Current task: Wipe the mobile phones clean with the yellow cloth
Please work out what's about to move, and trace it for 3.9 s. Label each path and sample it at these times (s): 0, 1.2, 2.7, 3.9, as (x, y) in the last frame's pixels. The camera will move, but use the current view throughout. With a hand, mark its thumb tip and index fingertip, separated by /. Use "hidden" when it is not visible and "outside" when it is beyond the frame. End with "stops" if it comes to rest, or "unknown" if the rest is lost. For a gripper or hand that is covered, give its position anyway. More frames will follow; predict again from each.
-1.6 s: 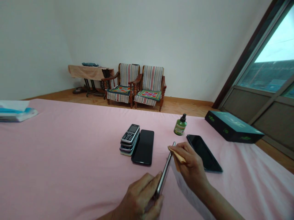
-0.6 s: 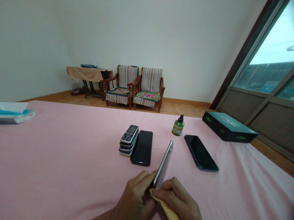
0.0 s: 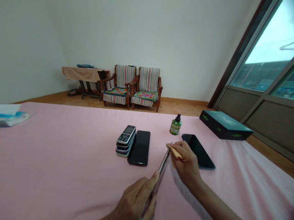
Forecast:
yellow cloth: (175, 152) hidden (176, 164) (171, 168)
silver smartphone: (162, 168) (156, 161) (163, 173) (161, 168)
left hand: (150, 194)/(159, 174) (147, 170)/(146, 154) (155, 204)/(161, 180) (149, 197)/(160, 184)

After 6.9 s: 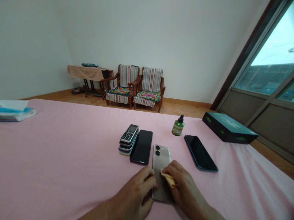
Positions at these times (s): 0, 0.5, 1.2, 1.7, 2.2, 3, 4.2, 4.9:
yellow cloth: (169, 178) (162, 148) (163, 149) (159, 146) (158, 151) (163, 158) (159, 152) (165, 154)
left hand: (148, 197)/(160, 194) (158, 204)/(159, 198) (158, 202)/(160, 198) (159, 201)/(161, 198) (157, 204)/(161, 199) (156, 204)/(160, 198) (156, 201)/(161, 198) (157, 201)/(161, 199)
right hand: (171, 180)/(161, 180) (164, 149)/(158, 151) (165, 150)/(158, 151) (161, 147)/(154, 148) (161, 150)/(153, 154) (166, 159)/(160, 163) (161, 154)/(154, 156) (166, 155)/(159, 156)

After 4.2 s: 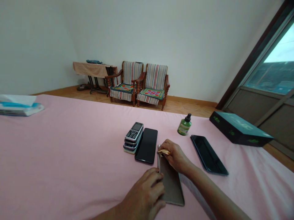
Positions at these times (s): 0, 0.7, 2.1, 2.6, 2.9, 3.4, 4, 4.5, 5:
yellow cloth: (164, 152) (170, 154) (164, 153) (169, 151) (166, 147) (165, 152) (168, 148) (171, 163) (172, 147)
right hand: (167, 154)/(159, 156) (172, 155)/(165, 156) (167, 154)/(160, 155) (172, 152)/(165, 152) (169, 148)/(162, 149) (167, 152)/(159, 154) (170, 149)/(163, 150) (173, 167)/(165, 167) (172, 148)/(167, 148)

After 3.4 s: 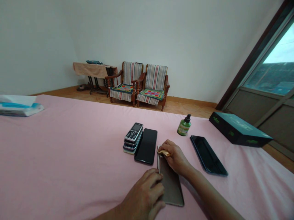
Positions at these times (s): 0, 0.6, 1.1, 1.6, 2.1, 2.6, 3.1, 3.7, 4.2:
yellow cloth: (164, 153) (167, 148) (170, 164) (171, 147) (177, 186) (169, 154) (164, 159) (169, 197) (177, 202)
silver smartphone: (170, 176) (169, 176) (169, 176) (170, 175) (168, 173) (169, 176) (168, 174) (167, 170) (168, 171)
left hand: (162, 203)/(166, 201) (162, 203)/(167, 201) (161, 204)/(166, 201) (162, 204)/(166, 201) (161, 204)/(167, 197) (158, 205)/(165, 191) (167, 205)/(164, 189) (156, 210)/(159, 181) (161, 213)/(164, 184)
right hand: (167, 153)/(159, 154) (170, 149)/(163, 150) (173, 167)/(164, 167) (172, 148)/(166, 148) (177, 187)/(166, 186) (170, 157)/(162, 157) (167, 161)/(155, 159) (160, 207)/(157, 196) (169, 202)/(166, 200)

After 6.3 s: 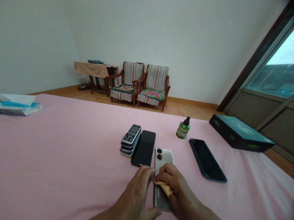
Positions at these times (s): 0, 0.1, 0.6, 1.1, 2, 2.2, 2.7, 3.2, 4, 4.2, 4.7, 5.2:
yellow cloth: (164, 186) (165, 197) (185, 196) (186, 188) (174, 171) (167, 147) (165, 174) (192, 188) (235, 170) (233, 168) (231, 165) (228, 167)
silver smartphone: (164, 174) (164, 174) (166, 178) (167, 179) (163, 182) (163, 182) (162, 183) (162, 174) (212, 156) (212, 156) (209, 157) (208, 158)
left hand: (154, 211)/(160, 179) (154, 211)/(160, 180) (158, 214)/(164, 186) (158, 213)/(167, 186) (163, 184)/(164, 178) (163, 183)/(164, 181) (162, 186)/(163, 181) (158, 178)/(160, 173) (161, 186)/(161, 173) (161, 187)/(161, 174) (163, 189)/(162, 178) (165, 194)/(164, 181)
right hand: (164, 187)/(153, 188) (162, 198)/(152, 196) (174, 198)/(172, 201) (174, 175)/(172, 176) (165, 164)/(164, 166) (163, 146)/(161, 147) (161, 173)/(154, 172) (179, 186)/(177, 183) (222, 164)/(217, 160) (220, 160)/(217, 158) (219, 161)/(217, 159) (218, 164)/(216, 161)

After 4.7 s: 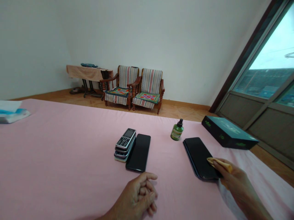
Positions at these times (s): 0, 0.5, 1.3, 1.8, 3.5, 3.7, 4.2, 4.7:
yellow cloth: (222, 164) (220, 166) (164, 175) (154, 175) (190, 198) (196, 182) (171, 152) (165, 149)
black smartphone: (139, 152) (139, 152) (139, 152) (138, 153) (157, 173) stops
left hand: (158, 193)/(157, 181) (160, 197)/(159, 185) (122, 176)/(127, 174) (125, 176)/(129, 163) (149, 201)/(156, 180) (141, 205)/(154, 182) (143, 205)/(150, 196) (142, 204)/(149, 196)
right hand: (211, 161)/(209, 159) (211, 164)/(209, 161) (155, 172)/(156, 177) (145, 171)/(146, 173) (180, 192)/(177, 191) (183, 178)/(181, 176) (166, 151)/(166, 152) (163, 148)/(161, 150)

